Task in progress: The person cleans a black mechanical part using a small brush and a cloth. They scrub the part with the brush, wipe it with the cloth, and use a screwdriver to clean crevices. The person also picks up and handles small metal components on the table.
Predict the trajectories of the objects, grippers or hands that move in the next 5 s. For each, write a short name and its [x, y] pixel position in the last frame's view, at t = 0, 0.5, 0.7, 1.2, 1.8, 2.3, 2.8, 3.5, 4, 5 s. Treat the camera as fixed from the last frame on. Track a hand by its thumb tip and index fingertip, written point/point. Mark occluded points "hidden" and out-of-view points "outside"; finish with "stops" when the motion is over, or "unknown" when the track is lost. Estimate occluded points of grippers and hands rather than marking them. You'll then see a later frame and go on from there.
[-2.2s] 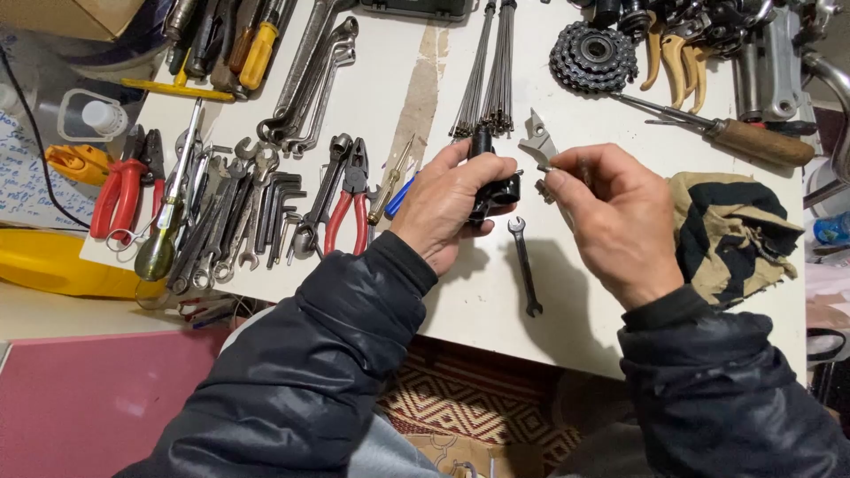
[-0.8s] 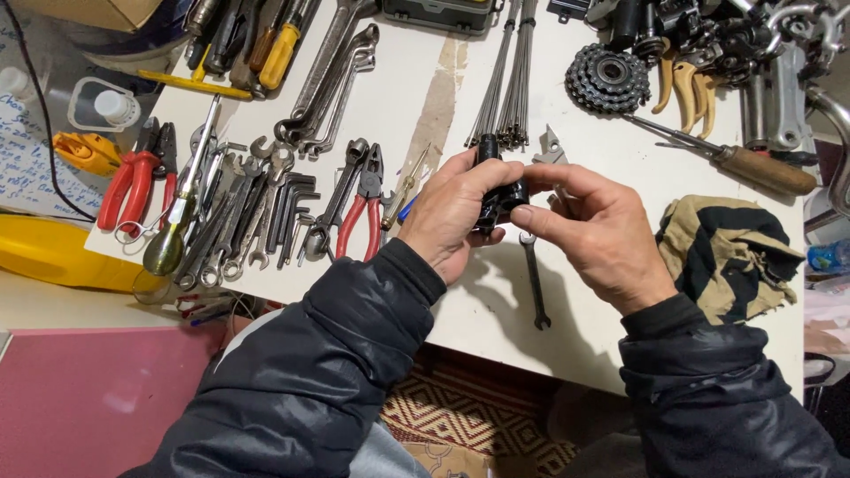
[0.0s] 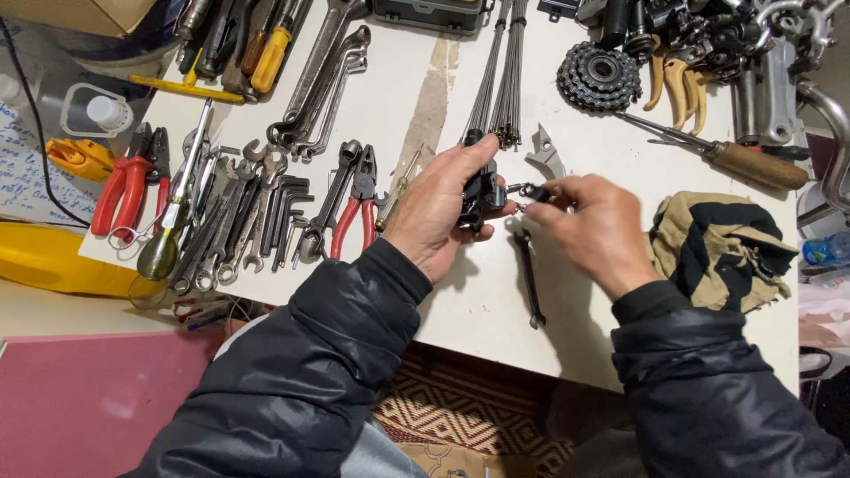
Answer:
black mechanical part: [481, 190] [508, 201] [506, 195] [494, 186] [491, 185] [471, 173] [436, 156] [269, 123] [161, 139] [53, 160]
small black clamp: [537, 194] hidden hidden hidden hidden [496, 220] stops
left hand: [494, 136]/[489, 152] [517, 143]/[528, 177] [509, 142]/[526, 176] [487, 133]/[517, 170] [469, 122]/[502, 160] [463, 109]/[478, 144] [418, 91]/[438, 126] [195, 66]/[261, 83] [55, 91]/[145, 97] outside/[45, 128]
right hand: [529, 209]/[541, 194] [513, 237]/[515, 228] [520, 221]/[517, 218] [537, 209]/[534, 211] [557, 269]/[548, 256] [562, 281]/[564, 257] [552, 263]/[558, 241] [445, 266]/[448, 255] [399, 265]/[404, 248] [338, 295]/[337, 283]

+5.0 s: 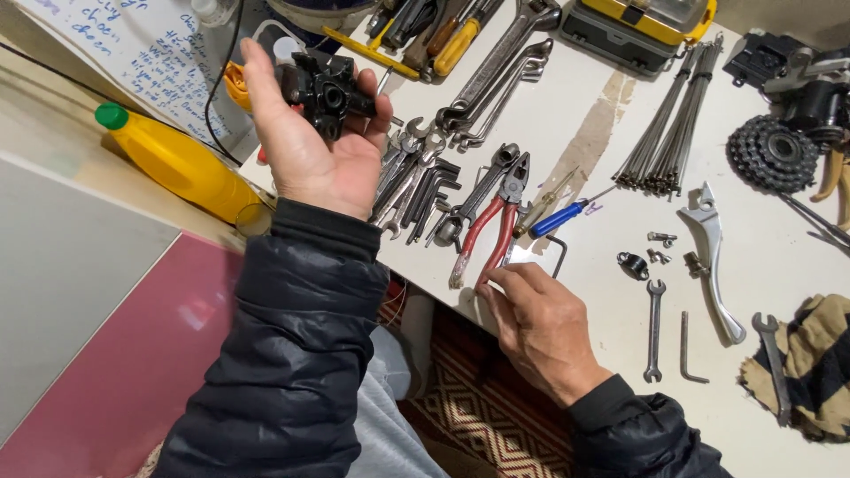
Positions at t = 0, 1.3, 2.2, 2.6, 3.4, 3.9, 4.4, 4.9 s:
black mechanical part: [327, 93] [303, 99] [300, 95] [289, 94] [284, 98] [280, 100] [269, 103] [250, 112]
left hand: [244, 47]/[322, 62] [227, 56]/[291, 69] [232, 49]/[288, 61] [218, 47]/[282, 57] [215, 46]/[278, 56] [212, 47]/[267, 58] [201, 51]/[265, 60] [178, 66]/[249, 73]
right hand: [486, 288]/[489, 276] [417, 109]/[417, 110] [401, 116]/[388, 115] [401, 116]/[390, 115] [395, 106]/[398, 113] [410, 77]/[404, 78] [420, 167]/[412, 138] [379, 204]/[363, 165]

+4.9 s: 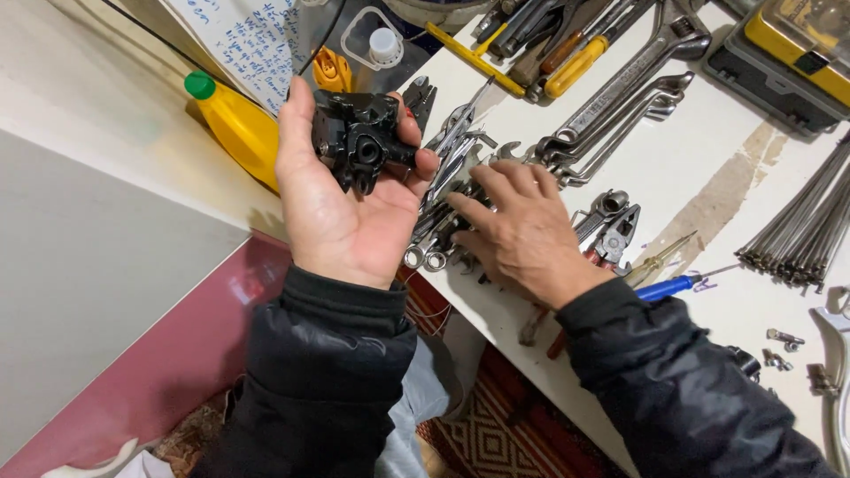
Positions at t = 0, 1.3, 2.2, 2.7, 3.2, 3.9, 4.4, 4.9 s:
green-handled screwdriver: [445, 133] [445, 133] [458, 102] [446, 101] [429, 109] stops
right hand: [459, 236]/[451, 190] [466, 176]/[439, 158] [418, 143]/[419, 134] [453, 134]/[414, 108] [455, 182]/[438, 176] [481, 124]/[458, 122] [458, 173]/[450, 172] [487, 147]/[491, 151]

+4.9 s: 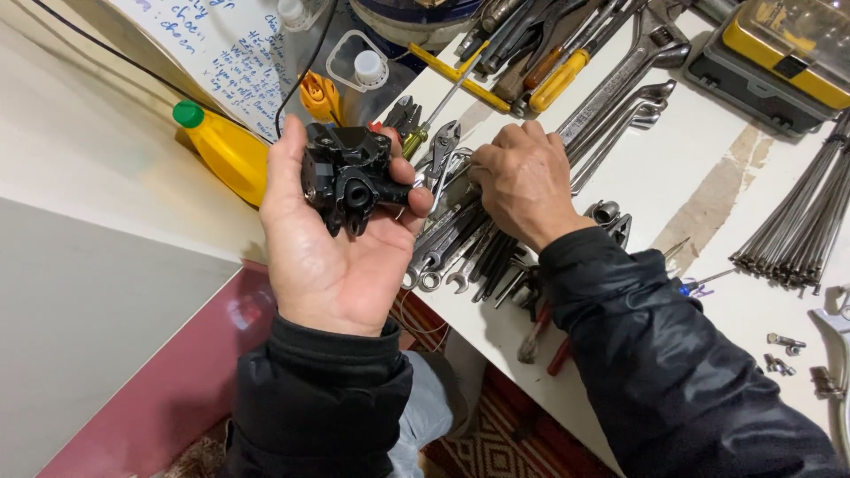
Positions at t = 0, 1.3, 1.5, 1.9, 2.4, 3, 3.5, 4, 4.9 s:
right hand: [477, 164]/[481, 167] [448, 191]/[411, 179] [461, 189]/[434, 181] [468, 193]/[444, 183] [474, 195]/[449, 190] [486, 197]/[453, 196] [499, 162]/[498, 159] [497, 188]/[462, 164] [506, 155]/[498, 153]

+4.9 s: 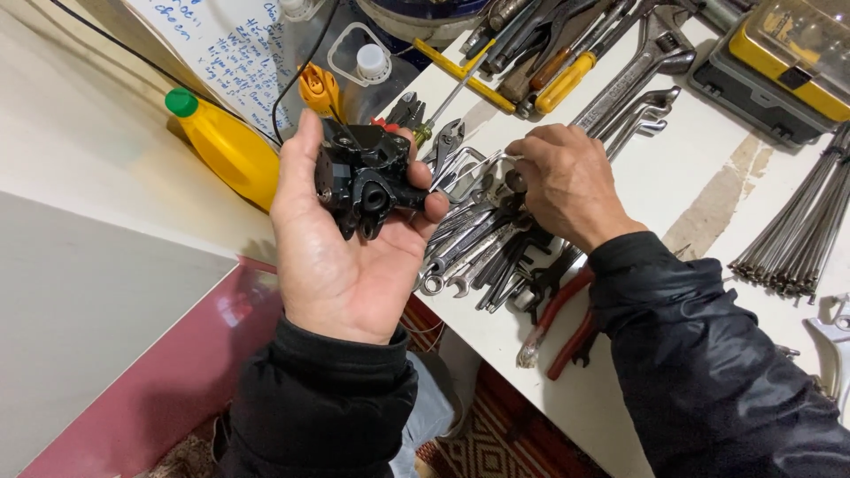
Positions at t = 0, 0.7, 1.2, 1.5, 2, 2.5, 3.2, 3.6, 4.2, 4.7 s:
black mechanical part: [364, 179] [377, 185] [373, 185] [357, 183] [356, 176] [365, 175] [359, 173] [344, 176] [632, 327] [799, 419]
black tweezers: hidden hidden hidden hidden hidden hidden [512, 148] [572, 129] [651, 354] [759, 441]
left hand: [305, 118]/[365, 129] [322, 124]/[383, 133] [318, 128]/[383, 136] [298, 125]/[357, 130] [291, 117]/[360, 129] [301, 116]/[362, 121] [299, 118]/[364, 131] [288, 123]/[346, 126] [681, 284]/[690, 308] outside
right hand: [519, 155]/[511, 152] [565, 181]/[556, 174] [586, 216]/[582, 214] [531, 205]/[531, 200] [490, 165]/[458, 161] [461, 159]/[472, 167] [573, 128]/[576, 131] [616, 169]/[602, 173] [646, 397]/[643, 418] [725, 457]/[737, 431]

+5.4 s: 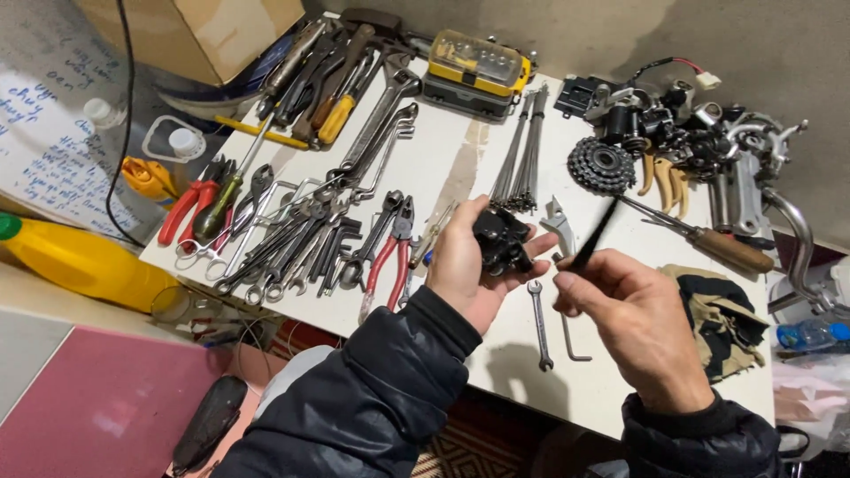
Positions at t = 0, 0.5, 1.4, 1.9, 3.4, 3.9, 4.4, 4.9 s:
black mechanical part: [502, 240] [501, 236] [515, 240] [517, 244] [526, 247] [528, 248] [537, 255] [539, 257]
black tweezers: [592, 239] [641, 297] [638, 303] [633, 303] [650, 309] [647, 297] [641, 305] [643, 309]
left hand: [484, 199]/[514, 216] [479, 190]/[512, 216] [498, 190]/[527, 218] [504, 192]/[529, 225] [515, 194]/[538, 232] [517, 196]/[540, 227] [529, 200]/[550, 238] [532, 203]/[554, 240]
right hand: [559, 277]/[560, 290] [576, 279]/[581, 252] [572, 279]/[576, 257] [567, 281]/[570, 262] [580, 276]/[583, 267] [592, 271]/[593, 262] [582, 276]/[590, 266] [590, 268]/[592, 268]

